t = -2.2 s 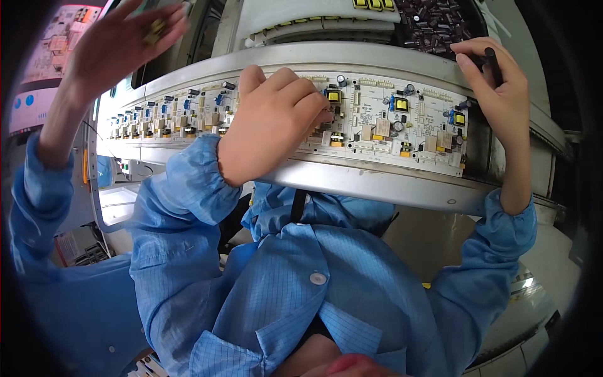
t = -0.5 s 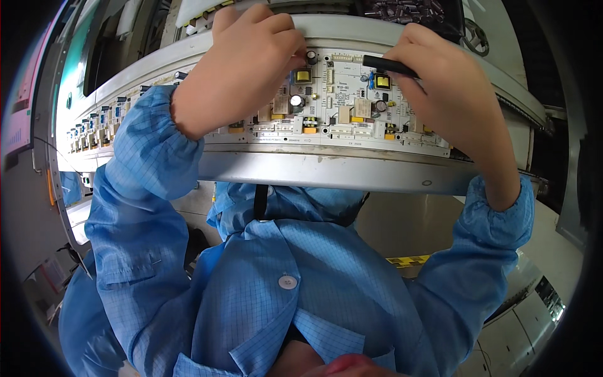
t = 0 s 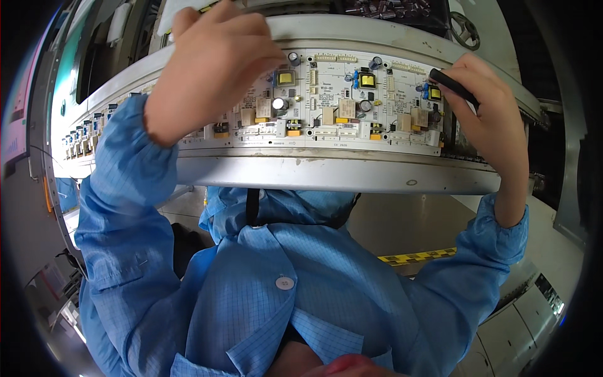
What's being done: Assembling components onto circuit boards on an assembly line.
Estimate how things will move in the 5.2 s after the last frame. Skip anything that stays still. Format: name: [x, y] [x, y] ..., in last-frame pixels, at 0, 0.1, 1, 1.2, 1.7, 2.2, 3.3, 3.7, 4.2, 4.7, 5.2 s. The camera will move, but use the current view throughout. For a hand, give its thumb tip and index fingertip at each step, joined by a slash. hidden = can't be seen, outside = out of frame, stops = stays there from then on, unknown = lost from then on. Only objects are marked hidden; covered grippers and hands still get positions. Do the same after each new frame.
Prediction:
black stick tool: [455, 88] [457, 88] [500, 81] [501, 61] [438, 70] [478, 66] [434, 82] [516, 133] [521, 159] [458, 123] [410, 100]
left hand: [257, 58]/[273, 45] [228, 49]/[250, 30] [157, 135]/[150, 120] [158, 135]/[151, 120] [152, 134]/[146, 121] [151, 136]/[146, 120] [142, 156]/[120, 146] [134, 159]/[114, 147] [131, 157]/[114, 148] [134, 167]/[115, 153] [144, 157]/[121, 149]
right hand: [448, 90]/[444, 80] [450, 91]/[446, 81] [505, 70]/[497, 60] [479, 65]/[480, 52] [436, 79]/[438, 71] [462, 66]/[458, 53] [480, 119]/[448, 74] [528, 127]/[513, 114] [519, 166]/[506, 132] [421, 122]/[438, 99] [361, 112]/[379, 75]

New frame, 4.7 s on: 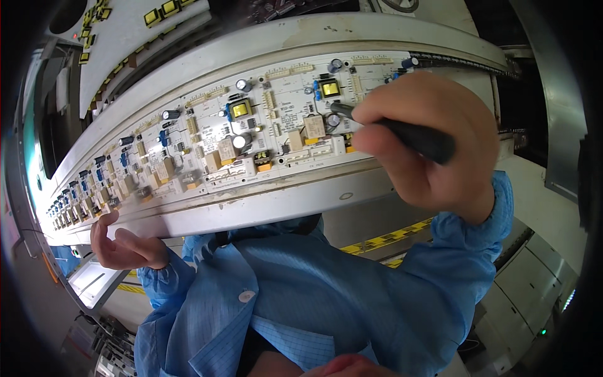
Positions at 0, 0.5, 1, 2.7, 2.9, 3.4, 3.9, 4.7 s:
black stick tool: [396, 128] [313, 141] [221, 204] [274, 3] outside hidden hidden [282, 70]
yellow transformer: hidden hidden hidden hidden hidden hidden [234, 96] [252, 91]
left hand: [116, 231]/[96, 224] [121, 220]/[100, 220] [132, 214]/[108, 209] [113, 14]/[113, 5] [118, 16]/[124, 4] [139, 44]/[132, 30] [199, 122]/[212, 101] [207, 122]/[207, 109]
right hand: [349, 140]/[367, 105] [265, 168]/[279, 113] [199, 223]/[200, 181] [270, 28]/[269, 11] outside outside outside [258, 98]/[240, 88]

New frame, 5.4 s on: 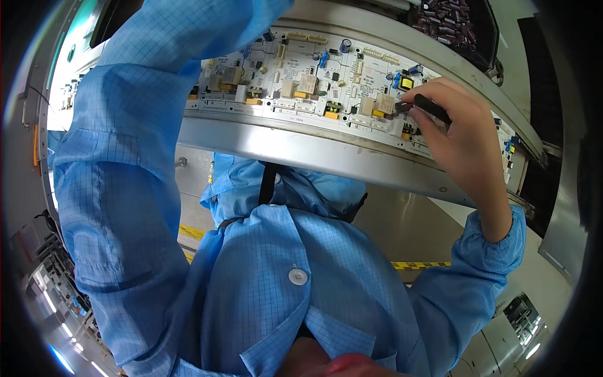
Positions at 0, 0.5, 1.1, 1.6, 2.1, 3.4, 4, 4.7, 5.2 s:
black stick tool: [432, 107] [428, 113] [434, 117] [435, 120] [435, 128] hidden [444, 84] [412, 106] [414, 105]
yellow transformer: hidden hidden hidden [369, 54] hidden [410, 77] stops
brown cylindrical capacitor: [403, 107] [406, 108] [416, 110] [415, 112] [419, 115] [456, 124] stops
brown cylindrical capacitor: hidden hidden hidden hidden hidden hidden [401, 82] [390, 99] [392, 96]
left hand: outside outside outside [346, 53]/[376, 46] [348, 70]/[370, 58] outside outside outside outside
right hand: [419, 111]/[416, 98] [427, 120]/[419, 102] [431, 124]/[429, 105] [431, 124]/[427, 106] [439, 130]/[426, 110] [454, 36]/[448, 17] [416, 92]/[415, 73] [421, 115]/[405, 95] [423, 113]/[406, 93]

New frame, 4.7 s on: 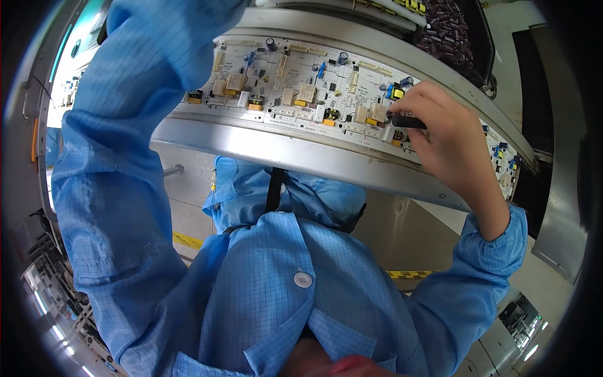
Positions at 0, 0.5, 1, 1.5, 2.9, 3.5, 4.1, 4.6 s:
black stick tool: [409, 122] [411, 120] [416, 128] [456, 89] hidden [429, 23] [433, 84] [399, 100]
yellow transformer: hidden hidden [346, 55] [346, 73] [348, 92] [366, 89] stops
brown cylindrical capacitor: [390, 115] [391, 113] [397, 117] [420, 122] stops
brown cylindrical capacitor: hidden hidden hidden hidden hidden [424, 35] [389, 86] [362, 107]
left hand: outside outside [341, 65]/[349, 45] [339, 78]/[350, 61] [330, 93]/[340, 76] [260, 146]/[275, 121] [237, 146]/[244, 134] [272, 164]/[295, 151]
right hand: [416, 129]/[403, 111] [418, 127]/[403, 110] [420, 131]/[407, 115] [441, 99]/[434, 74] [421, 46]/[428, 34] [427, 36]/[435, 32] [401, 99]/[400, 78] [373, 108]/[383, 101]

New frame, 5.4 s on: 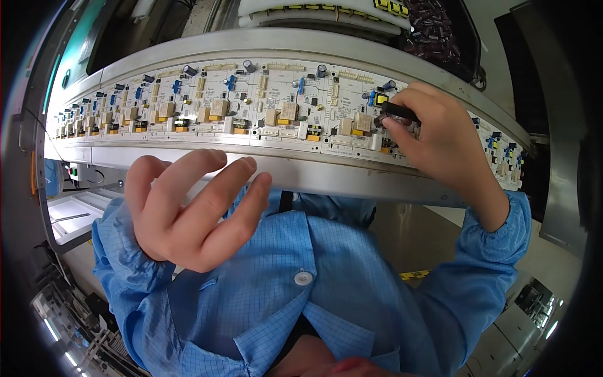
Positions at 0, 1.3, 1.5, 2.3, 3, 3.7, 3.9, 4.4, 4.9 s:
black stick tool: [401, 112] [466, 102] [462, 105] [464, 108] [480, 123] [496, 131] [537, 130] [512, 127] [503, 144]
left hand: [248, 183]/[257, 178] [378, 81]/[384, 72] [381, 84]/[382, 78] [384, 86]/[385, 81] [232, 134]/[240, 107] [367, 104]/[401, 93] [348, 154]/[383, 149] [226, 130]/[208, 99] [220, 135]/[205, 109]
right hand: [394, 122]/[398, 108] [456, 105]/[455, 96] [455, 106]/[455, 99] [460, 109]/[461, 102] [478, 125]/[482, 118] [490, 132]/[491, 125] [525, 127]/[519, 121] [517, 122]/[510, 116] [501, 140]/[498, 132]

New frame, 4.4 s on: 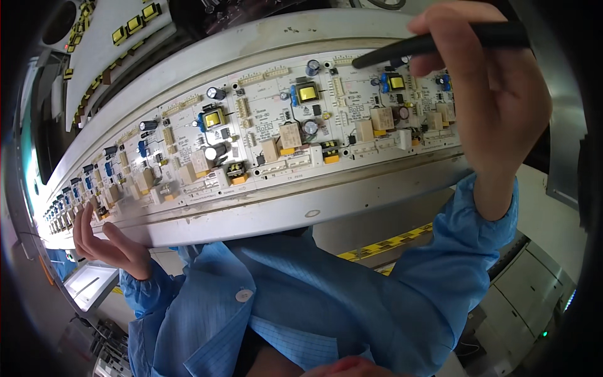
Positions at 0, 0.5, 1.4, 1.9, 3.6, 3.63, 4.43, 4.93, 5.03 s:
black stick tool: [441, 42] [422, 92] [290, 98] [283, 134] [399, 111] [397, 110] [180, 214] [336, 224] [257, 99]
left hand: [103, 224]/[85, 207] [103, 227]/[90, 212] [111, 234]/[92, 221] [113, 232]/[93, 219] [102, 222]/[93, 220] [102, 222]/[93, 221] [114, 234]/[108, 237] [110, 237]/[106, 238] [97, 227]/[91, 224]
right hand: [446, 27]/[429, 21] [410, 86]/[401, 69] [268, 105]/[271, 83] [263, 141]/[273, 107] [369, 124]/[382, 86] [372, 123]/[383, 85] [159, 255]/[189, 169] [227, 144]/[289, 122] [231, 104]/[251, 89]

